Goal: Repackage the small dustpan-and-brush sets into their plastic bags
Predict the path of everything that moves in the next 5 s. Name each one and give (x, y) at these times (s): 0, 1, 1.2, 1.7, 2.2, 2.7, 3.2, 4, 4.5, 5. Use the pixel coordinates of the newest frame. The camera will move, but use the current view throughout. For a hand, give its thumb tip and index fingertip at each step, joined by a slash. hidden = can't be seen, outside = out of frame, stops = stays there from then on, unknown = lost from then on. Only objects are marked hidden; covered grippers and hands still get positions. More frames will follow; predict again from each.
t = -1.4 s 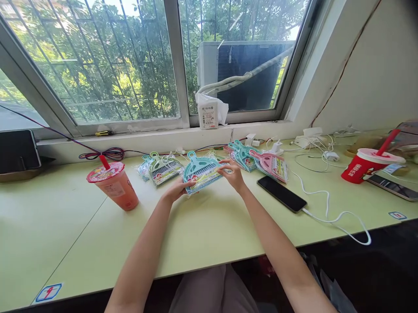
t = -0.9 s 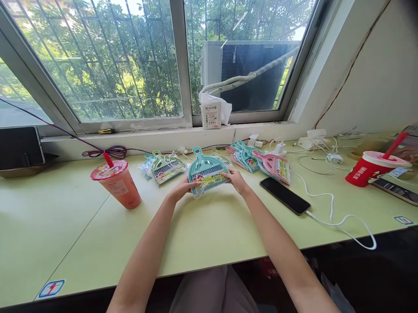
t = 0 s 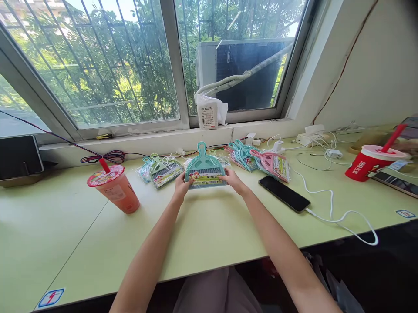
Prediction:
teal dustpan-and-brush set in bag: (205, 170) (223, 158) (220, 161) (214, 164) stops
green dustpan: (165, 170) (165, 170) (165, 170) (165, 170) (165, 170) (165, 170) (165, 170) (165, 170) (167, 168) (173, 171)
colorful paper label card: (168, 177) (168, 177) (168, 177) (168, 177) (168, 177) (168, 177) (168, 177) (168, 177) (170, 174) (177, 173)
left hand: (197, 178)/(192, 171) (205, 170)/(202, 167) (202, 171)/(200, 165) (199, 166)/(202, 167) (210, 171)/(202, 163) (210, 170)/(204, 167) (208, 168)/(197, 164) (159, 183)/(152, 181) (156, 182)/(154, 181) (163, 175)/(167, 175)
right hand: (216, 176)/(218, 171) (232, 166)/(232, 163) (231, 167)/(232, 164) (229, 168)/(230, 163) (229, 167)/(232, 161) (230, 166)/(232, 161) (209, 183)/(201, 177) (208, 185)/(203, 187) stops

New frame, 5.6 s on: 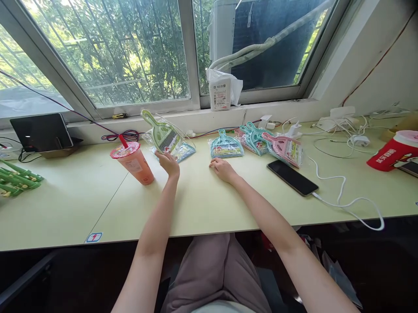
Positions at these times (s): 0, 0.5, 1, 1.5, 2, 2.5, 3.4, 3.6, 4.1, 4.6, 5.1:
green dustpan: (165, 136) (175, 141) (169, 139) (162, 140) (159, 148) (156, 148) (194, 140) (198, 138) (209, 148) (208, 148) (200, 160)
green brush with grey bristles: (167, 138) (175, 142) (171, 139) (163, 140) (160, 148) (157, 149) (194, 140) (198, 138) (208, 147) (207, 148) (201, 159)
colorful paper label card: (174, 145) (178, 151) (178, 144) (171, 146) (169, 151) (167, 151) (199, 150) (204, 149) (213, 156) (212, 156) (209, 163)
clear plastic bag: (167, 138) (175, 141) (171, 140) (163, 141) (159, 147) (157, 147) (193, 140) (198, 139) (209, 148) (208, 149) (184, 151)
thin white strip: hidden (193, 138) (195, 164) (195, 164) (191, 143) (187, 124) (195, 119) hidden hidden hidden hidden
left hand: (163, 153)/(161, 148) (167, 150)/(166, 146) (165, 152)/(163, 149) (158, 156)/(154, 152) (158, 160)/(153, 156) (157, 159)/(153, 157) (181, 152)/(177, 150) (189, 148)/(186, 145) (199, 157)/(200, 152) (189, 149)/(196, 149) (173, 146)/(174, 145)
right hand: (215, 167)/(210, 168) (215, 167)/(209, 168) (215, 167)/(209, 167) (203, 154)/(200, 155) unknown

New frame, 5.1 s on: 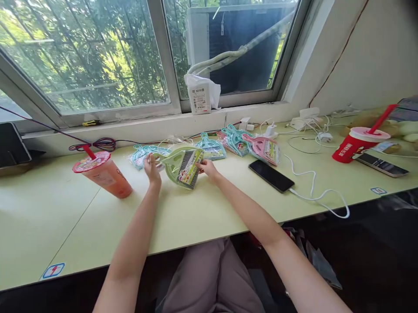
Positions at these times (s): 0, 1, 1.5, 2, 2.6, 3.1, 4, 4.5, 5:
green dustpan: (182, 166) (198, 158) (206, 148) (198, 155) (196, 158) (170, 153) (199, 158) (196, 163) (195, 162)
green brush with grey bristles: (183, 165) (198, 157) (206, 147) (198, 153) (195, 156) (173, 155) (200, 157) (197, 165) (196, 167)
colorful paper label card: (191, 169) (205, 165) (207, 156) (198, 162) (192, 167) (193, 190) stops
clear plastic bag: (163, 158) (141, 162) (125, 162) (121, 166) (76, 184) stops
left hand: (151, 154)/(153, 153) (151, 158)/(149, 160) (137, 162)/(133, 163) (146, 166)/(128, 164) (183, 161)/(185, 163) (162, 161)/(163, 159) (195, 169)/(192, 162) (189, 166)/(190, 160) (186, 167)/(194, 154)
right hand: (191, 163)/(195, 165) (207, 158)/(210, 158) (216, 151)/(217, 152) (207, 156)/(210, 157) (203, 159)/(205, 160) (204, 172)/(201, 161) (196, 162)/(200, 162) (197, 161)/(201, 163) (194, 162)/(205, 167)

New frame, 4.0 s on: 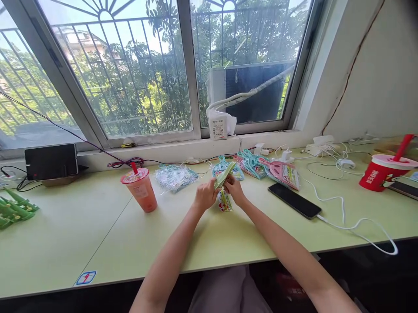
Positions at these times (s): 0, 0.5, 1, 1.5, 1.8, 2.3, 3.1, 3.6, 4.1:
green dustpan: (223, 177) (221, 181) (221, 180) (182, 167) (200, 183) (200, 202) stops
green brush with grey bristles: (225, 176) (222, 183) (222, 184) (234, 173) (237, 177) (238, 203) stops
left hand: (220, 187)/(216, 180) (215, 183)/(215, 179) (212, 184)/(218, 173) (168, 175)/(170, 172) (188, 176)/(189, 180) (196, 190)/(195, 194) (197, 190)/(196, 191) (194, 185)/(194, 188) (194, 185)/(194, 187)
right hand: (222, 180)/(224, 181) (223, 178)/(226, 181) (221, 179)/(230, 184) (238, 167)/(239, 172) (237, 169)/(239, 174) (234, 189)/(239, 190) (233, 191)/(235, 191) (231, 191)/(236, 192) (239, 185)/(240, 187)

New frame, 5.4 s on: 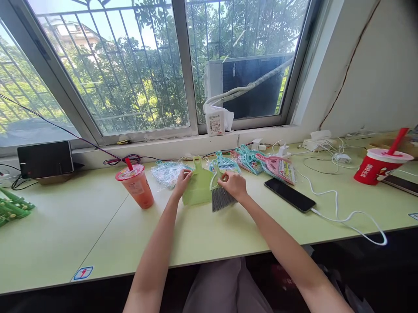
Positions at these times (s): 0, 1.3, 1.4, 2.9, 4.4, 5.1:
green dustpan: (197, 185) (220, 198) (220, 198) (198, 172) (188, 171) (190, 171)
green brush with grey bristles: (221, 192) (220, 199) (220, 198) (198, 174) (192, 171) (193, 171)
colorful paper label card: hidden hidden hidden (221, 197) (224, 207) (227, 210)
left hand: (193, 171)/(191, 173) (217, 182)/(215, 185) (217, 182)/(214, 185) (189, 176)/(191, 173) (192, 177)/(190, 177) (194, 177)/(192, 175)
right hand: (219, 179)/(223, 180) (215, 181)/(217, 178) (215, 181)/(217, 178) (219, 198)/(213, 190) (217, 200)/(212, 195) (219, 204)/(212, 198)

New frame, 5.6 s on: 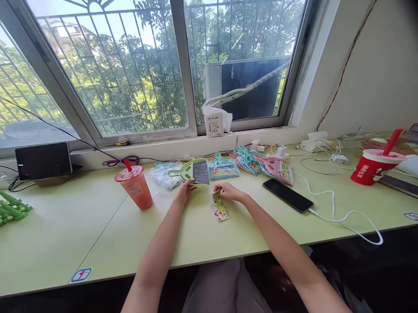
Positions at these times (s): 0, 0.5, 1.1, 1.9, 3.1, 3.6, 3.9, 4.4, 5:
green dustpan: (191, 172) (212, 179) (212, 178) (213, 180) (212, 174) stops
green brush with grey bristles: (194, 172) (212, 178) (213, 178) (213, 178) (212, 174) stops
colorful paper label card: (219, 206) (221, 186) (221, 186) (222, 187) (220, 179) stops
left hand: (195, 179)/(192, 176) (211, 190)/(210, 178) (213, 189)/(213, 178) (216, 193)/(213, 178) (213, 188)/(208, 177) stops
right hand: (215, 197)/(215, 195) (222, 174)/(225, 174) (226, 175)/(225, 174) (226, 175)/(226, 175) (221, 176)/(222, 175) stops

